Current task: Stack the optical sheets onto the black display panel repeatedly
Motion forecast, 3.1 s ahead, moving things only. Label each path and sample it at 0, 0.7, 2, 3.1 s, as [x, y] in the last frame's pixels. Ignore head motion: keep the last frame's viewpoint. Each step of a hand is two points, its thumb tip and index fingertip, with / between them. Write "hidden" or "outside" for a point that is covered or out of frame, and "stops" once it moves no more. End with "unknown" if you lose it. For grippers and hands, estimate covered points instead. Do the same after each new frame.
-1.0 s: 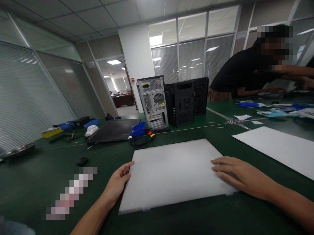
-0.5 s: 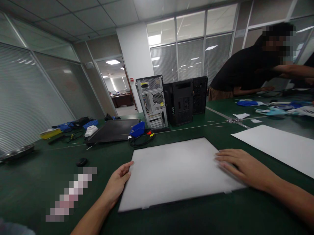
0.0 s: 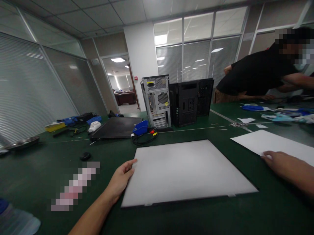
opaque white sheet: [275, 157] [246, 164] [182, 171] [181, 169]
frosted translucent sheet: [182, 171] [156, 178] hidden hidden

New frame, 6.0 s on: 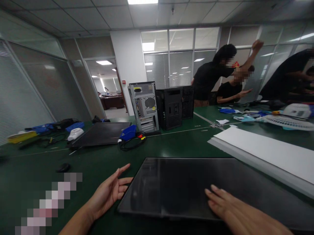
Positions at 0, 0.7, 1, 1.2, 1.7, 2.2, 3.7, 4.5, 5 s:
black display panel: [201, 189] [166, 177] [165, 175] [166, 176] [157, 180] [131, 184] hidden hidden hidden
opaque white sheet: [272, 149] [263, 147] [265, 149] [260, 152] [215, 155] [193, 177] [166, 172] [166, 172] [153, 175]
frosted translucent sheet: [255, 163] [255, 163] [255, 163] [255, 163] [255, 163] [255, 163] [255, 163] [236, 141] [201, 160]
left hand: [123, 171]/[130, 165] [122, 179]/[120, 161] [122, 173]/[118, 160] [121, 174]/[119, 162] [120, 175]/[121, 164] [121, 175]/[123, 165] [121, 179]/[124, 165] stops
right hand: [223, 229]/[204, 209] [223, 150]/[223, 141] [227, 150]/[233, 145] [227, 150]/[227, 148] [196, 168]/[189, 160] [199, 162]/[196, 156] [202, 159]/[198, 149] [225, 147]/[227, 149] [197, 169]/[192, 159]

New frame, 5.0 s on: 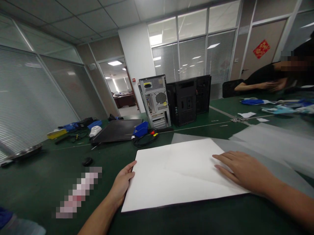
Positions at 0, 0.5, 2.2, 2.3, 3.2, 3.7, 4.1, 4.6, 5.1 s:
opaque white sheet: [169, 175] [173, 174] [183, 173] [183, 172] [171, 174] [176, 173] [181, 173] stops
frosted translucent sheet: [231, 163] [212, 171] [185, 173] [183, 172] [157, 176] [142, 178] hidden hidden hidden
frosted translucent sheet: [280, 144] [280, 144] [275, 142] [271, 143] [226, 162] [216, 171] [199, 179] [187, 178] [182, 173]
right hand: [220, 170]/[213, 159] [218, 182]/[205, 162] [258, 150]/[266, 147] unknown

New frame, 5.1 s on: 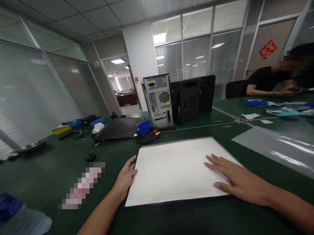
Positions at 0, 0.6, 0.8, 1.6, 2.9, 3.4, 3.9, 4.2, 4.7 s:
glossy clear film: [282, 146] [282, 146] [282, 146] [265, 156] [191, 169] [183, 171] stops
right hand: [221, 187]/[208, 163] [231, 161]/[226, 148] [251, 152]/[260, 143] [231, 157]/[232, 145] [224, 166]/[217, 157] [222, 178]/[212, 162] [220, 182]/[210, 163] [222, 182]/[210, 164] [213, 204]/[196, 185]

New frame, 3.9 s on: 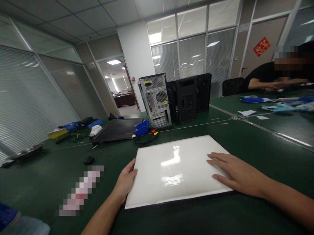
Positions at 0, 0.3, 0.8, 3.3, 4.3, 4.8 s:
glossy clear film: [182, 170] [182, 170] [182, 170] [295, 144] [271, 139] [273, 141]
left hand: [139, 170]/[137, 158] [138, 170]/[137, 158] [135, 171]/[135, 159] [135, 164]/[141, 161] [130, 170]/[130, 162] [133, 169]/[134, 163]
right hand: [219, 179]/[208, 161] [220, 179]/[208, 162] [212, 202]/[194, 183] unknown

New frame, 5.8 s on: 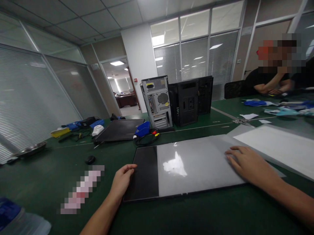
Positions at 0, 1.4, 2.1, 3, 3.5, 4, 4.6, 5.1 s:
frosted translucent sheet: hidden hidden hidden [286, 148] [286, 148] [286, 148] [281, 150] [240, 164]
frosted translucent sheet: [272, 145] [274, 146] hidden [180, 168] [178, 169] [180, 170] [179, 171] [166, 170]
glossy clear film: [209, 164] [179, 170] [179, 169] hidden hidden hidden hidden hidden
right hand: [227, 158]/[226, 154] [256, 150]/[267, 152] unknown

